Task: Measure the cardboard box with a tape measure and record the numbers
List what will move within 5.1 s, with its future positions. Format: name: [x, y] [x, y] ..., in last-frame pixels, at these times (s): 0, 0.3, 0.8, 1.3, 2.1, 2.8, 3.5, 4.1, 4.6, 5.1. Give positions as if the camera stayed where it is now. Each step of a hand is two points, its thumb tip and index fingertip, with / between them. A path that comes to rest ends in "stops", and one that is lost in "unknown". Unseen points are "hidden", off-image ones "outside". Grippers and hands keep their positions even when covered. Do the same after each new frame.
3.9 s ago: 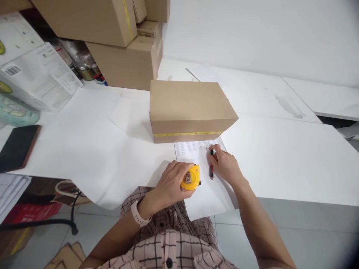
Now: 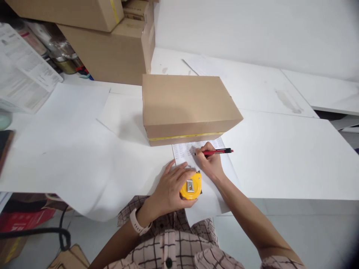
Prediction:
yellow tape measure: [191, 185] [191, 185] [191, 186] [192, 197] [121, 95] [123, 88] [208, 191] [230, 197] [204, 195] [142, 135]
red and black pen: [214, 152] [214, 152] [221, 161] [215, 173] stops
cardboard box with yellow tape stripe: [188, 109] [188, 109] [188, 109] [188, 109] [188, 109] [188, 109] [188, 109] [188, 109] [188, 109] [174, 108]
left hand: [195, 197]/[197, 174] [195, 198]/[197, 173] [194, 198]/[197, 174] [197, 214]/[200, 182] [111, 74]/[110, 87] [116, 68]/[114, 78] [233, 221]/[213, 179] [259, 208]/[235, 177] [223, 203]/[206, 169] [151, 134]/[140, 122]
right hand: [196, 150]/[202, 155] [196, 150]/[203, 155] [209, 153]/[210, 153] [210, 179]/[198, 181] [235, 81]/[235, 93] [220, 85]/[217, 99] [198, 59]/[198, 74] [222, 66]/[206, 86] [230, 34]/[213, 62] [243, 90]/[220, 95]

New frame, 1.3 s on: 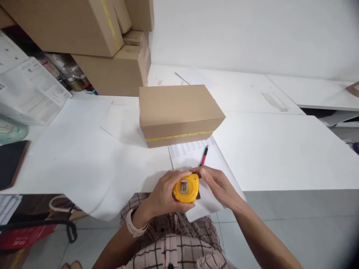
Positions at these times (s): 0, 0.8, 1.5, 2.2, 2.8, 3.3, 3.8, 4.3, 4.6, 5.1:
yellow tape measure: [186, 188] [123, 104] [124, 99] [198, 180] [210, 176] [188, 174] [139, 134] [119, 125] [113, 116] [173, 168]
cardboard box with yellow tape stripe: [179, 115] [179, 115] [179, 115] [179, 115] [179, 115] [179, 115] [166, 112] [165, 113] [176, 111] [179, 102]
left hand: [192, 204]/[193, 174] [115, 88]/[114, 98] [119, 84]/[117, 91] [213, 195]/[201, 168] [224, 175]/[216, 163] [199, 175]/[191, 156] [146, 131]/[138, 125] [126, 121]/[120, 116] [120, 113]/[120, 103] [185, 177]/[176, 151]
right hand: [200, 170]/[191, 174] [217, 88]/[219, 97] [205, 91]/[205, 103] [183, 73]/[185, 84] [195, 78]/[189, 92] [203, 54]/[196, 74] [218, 94]/[205, 99] [206, 109]/[199, 105] [220, 77]/[211, 88] [207, 67]/[202, 82]

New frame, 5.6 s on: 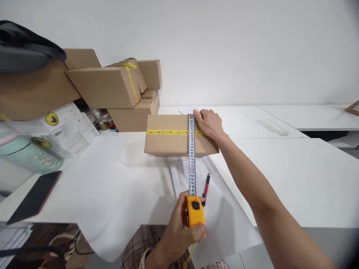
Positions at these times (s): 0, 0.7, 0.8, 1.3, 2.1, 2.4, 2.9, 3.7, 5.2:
yellow tape measure: [195, 213] [195, 226] [193, 228] [192, 228] [191, 229] [194, 229] [197, 212] stops
red and black pen: [206, 189] [206, 189] [206, 189] [206, 189] [205, 192] [205, 192] [211, 188] [209, 173] [209, 175]
cardboard box with yellow tape stripe: [180, 135] [181, 136] [181, 137] [176, 148] [179, 146] stops
left hand: [207, 226]/[201, 201] [206, 248]/[194, 204] [204, 251]/[192, 206] [200, 250]/[191, 208] [203, 254]/[187, 202] [202, 251]/[187, 202] [205, 230]/[202, 195] [207, 229]/[202, 192] [207, 228]/[202, 191]
right hand: [195, 110]/[198, 122] [195, 111]/[198, 122] [194, 113]/[199, 123] [204, 143]/[200, 143] [198, 187]/[197, 180] [201, 181]/[207, 180] [217, 186]/[209, 183] [193, 174]/[196, 176] [195, 175]/[201, 180]

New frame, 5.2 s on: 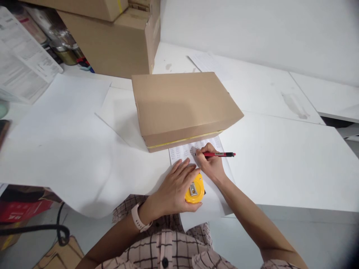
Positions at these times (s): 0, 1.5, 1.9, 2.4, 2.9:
red and black pen: [216, 155] [217, 153] [218, 153] [224, 164] [225, 169]
left hand: [200, 203]/[202, 171] [200, 203]/[202, 171] [200, 203]/[203, 171] [197, 200]/[201, 170] [196, 208]/[192, 168]
right hand: [197, 151]/[203, 157] [198, 150]/[205, 156] [199, 150]/[205, 156] [212, 154]/[211, 153] [209, 178]/[198, 173]

